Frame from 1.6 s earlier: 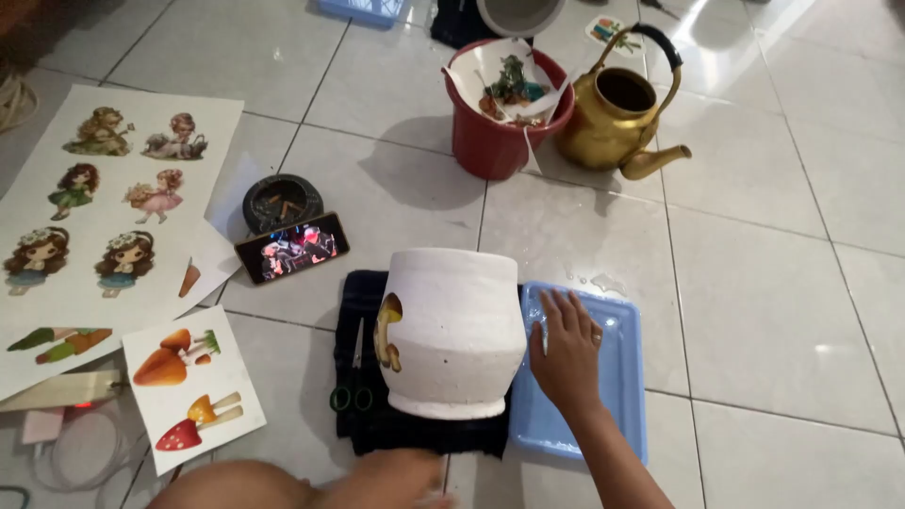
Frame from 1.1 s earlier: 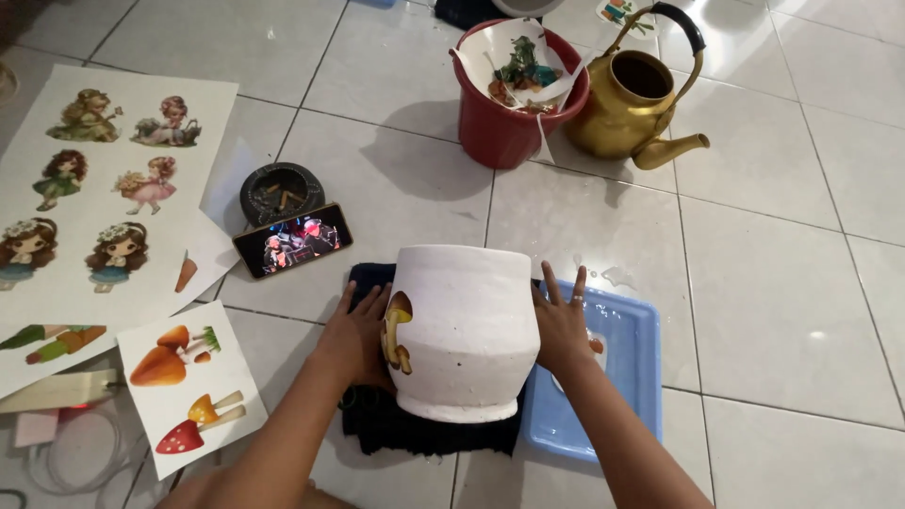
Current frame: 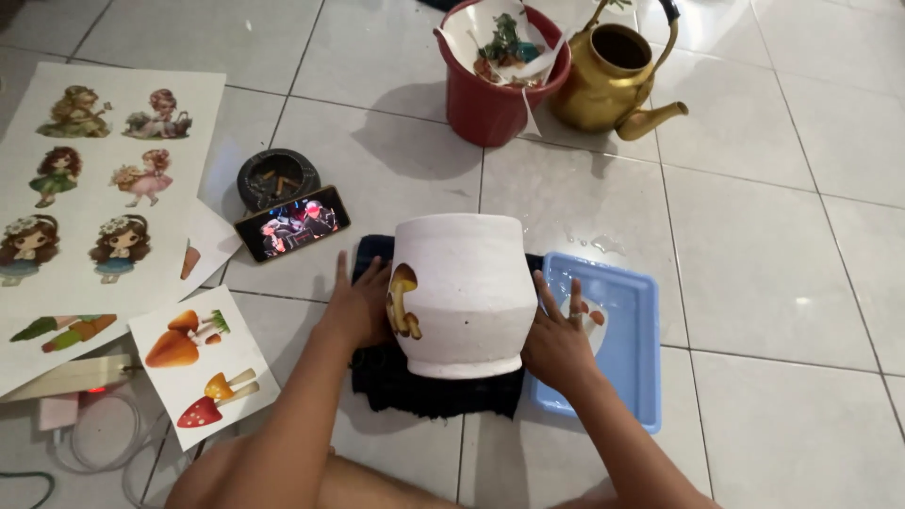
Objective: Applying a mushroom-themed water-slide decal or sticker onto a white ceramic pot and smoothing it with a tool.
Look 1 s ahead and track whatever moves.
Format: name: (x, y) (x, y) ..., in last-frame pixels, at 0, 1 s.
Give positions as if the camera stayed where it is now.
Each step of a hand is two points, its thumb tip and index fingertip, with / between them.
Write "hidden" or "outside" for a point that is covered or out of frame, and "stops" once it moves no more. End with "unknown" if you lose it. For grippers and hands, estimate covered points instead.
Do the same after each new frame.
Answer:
left hand: (396, 324)/(407, 274) (398, 268)/(380, 251)
right hand: (532, 337)/(515, 300) (575, 318)/(565, 309)

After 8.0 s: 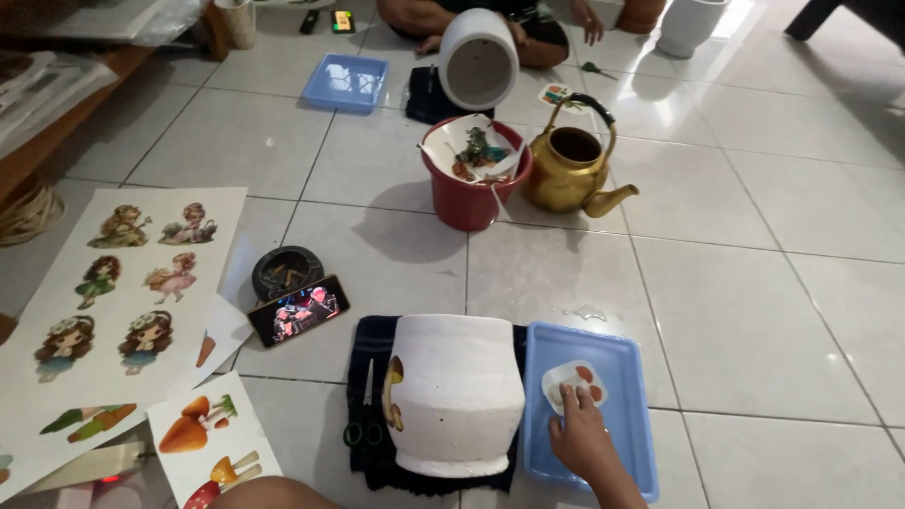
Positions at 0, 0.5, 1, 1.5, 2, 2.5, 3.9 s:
orange mushroom decal cutout: (574, 386) (565, 389) (552, 408) (558, 402) stops
right hand: (556, 424)/(566, 389) (547, 419)/(554, 415) (550, 432)/(551, 385) (536, 419)/(553, 382) (532, 419)/(550, 381) stops

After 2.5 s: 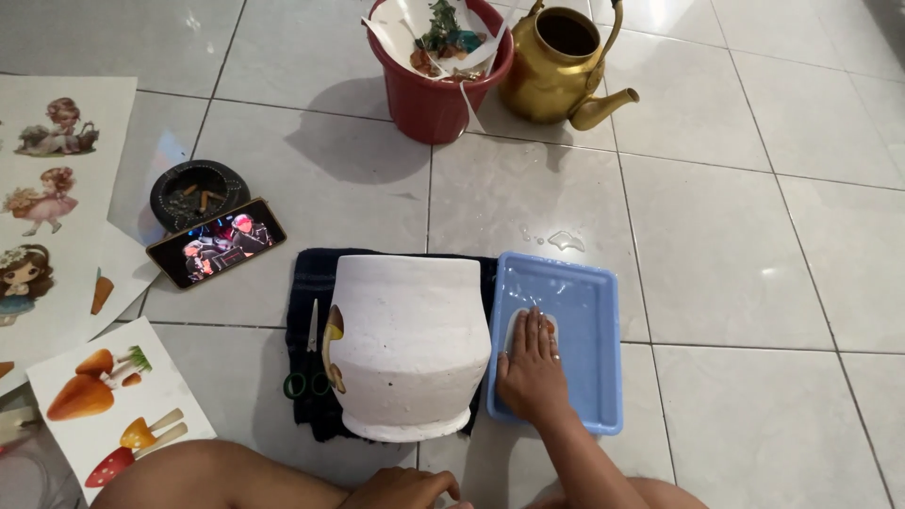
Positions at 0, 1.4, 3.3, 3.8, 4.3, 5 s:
orange mushroom decal cutout: (533, 336) (530, 336) (533, 346) (527, 341) (561, 334) (476, 380)
left hand: (469, 502)/(447, 499) (502, 477)/(512, 427) outside unknown
right hand: (505, 355)/(528, 315) (503, 350)/(524, 312) (527, 346)/(562, 345) (552, 334)/(562, 337) (584, 338)/(587, 334) (523, 372)/(497, 361)

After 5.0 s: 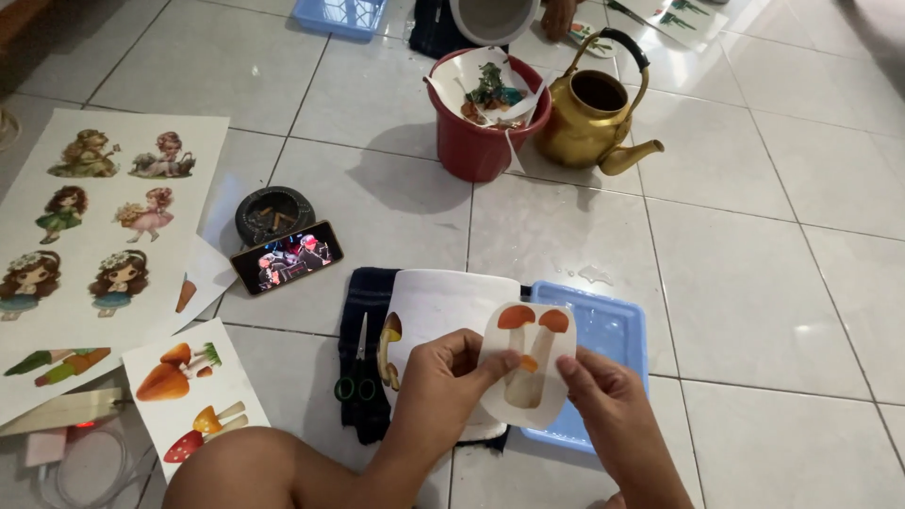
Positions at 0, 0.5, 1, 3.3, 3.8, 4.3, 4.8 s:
orange mushroom decal cutout: (527, 363) (509, 363) (506, 363) (478, 366) (472, 384) (483, 412) (501, 387)
left hand: (514, 362)/(508, 368) (492, 359)/(489, 371) (488, 355)/(486, 372) (458, 351)/(454, 366) (452, 367)/(446, 379) (461, 396)/(460, 399) (477, 364)/(474, 378)
right hand: (567, 360)/(542, 354) (531, 361)/(517, 362) (535, 357)/(525, 375) unknown

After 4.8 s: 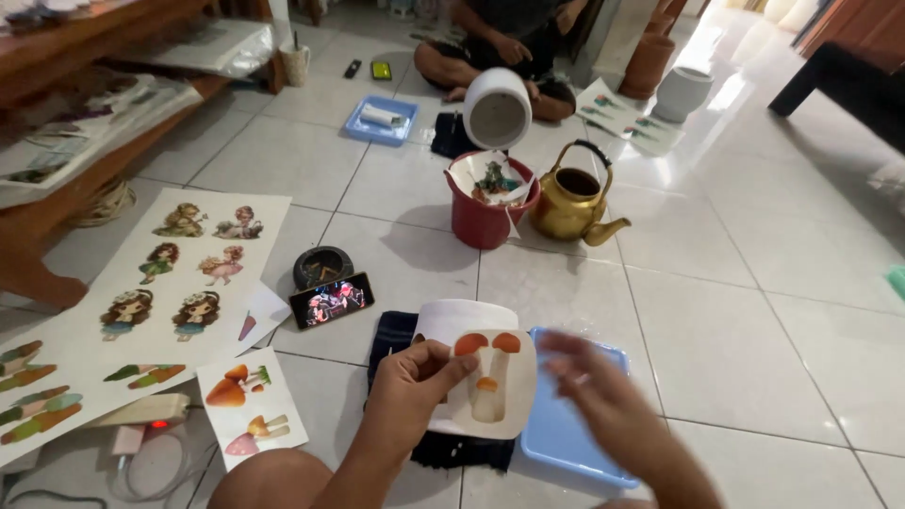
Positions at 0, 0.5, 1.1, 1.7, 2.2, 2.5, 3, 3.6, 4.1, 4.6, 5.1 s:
white ceramic pot: (464, 365) (464, 365) (464, 365) (461, 366) (456, 361) (454, 352) (453, 359) (455, 346) (452, 339) stops
orange mushroom decal cutout: (488, 382) (474, 367) (501, 354) (543, 349) (537, 345) (532, 338) (528, 348) (543, 336) (490, 344) (481, 349) (476, 347)
left hand: (470, 364)/(468, 375) (462, 349)/(457, 359) (464, 372)/(435, 297) (407, 344)/(395, 333) (428, 343)/(395, 323) (424, 332)/(389, 317) (372, 310)/(372, 320) (398, 318)/(390, 293) (473, 345)/(467, 342) (461, 346)/(461, 347) (438, 343)/(443, 325)
right hand: (574, 365)/(554, 331) (488, 368)/(482, 388) (512, 357)/(503, 367) (548, 356)/(534, 349) (536, 354)/(527, 352) (531, 345)/(528, 345) (533, 349)/(519, 348) (551, 341)/(542, 340) (508, 343)/(494, 353) (499, 345)/(488, 348) (504, 346)/(489, 339)

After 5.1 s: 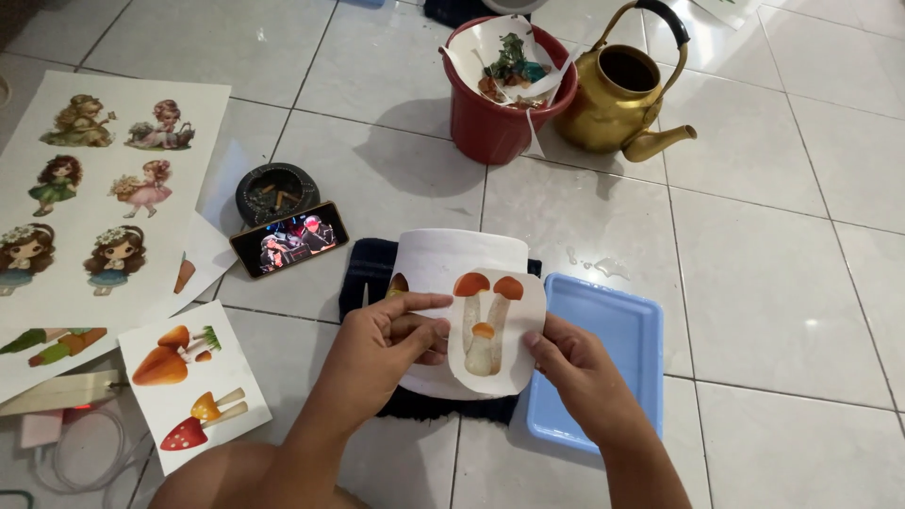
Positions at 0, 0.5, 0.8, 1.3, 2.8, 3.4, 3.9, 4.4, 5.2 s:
orange mushroom decal cutout: (492, 331) (487, 309) (541, 290) (584, 290) (472, 326) stops
left hand: (441, 331)/(449, 303) (400, 318)/(411, 276) (423, 326)/(426, 275) (455, 357)/(443, 302) (428, 340)/(444, 279) (429, 339)/(441, 279) (427, 339)/(438, 279) (432, 354)/(437, 278) (440, 358)/(437, 279)
right hand: (531, 336)/(508, 318) (517, 309)/(506, 308) (578, 302)/(569, 290) (619, 304)/(609, 299) (514, 314)/(507, 343) (511, 312)/(505, 348) (513, 316)/(515, 351) (514, 320)/(518, 351) (490, 320)/(511, 347)

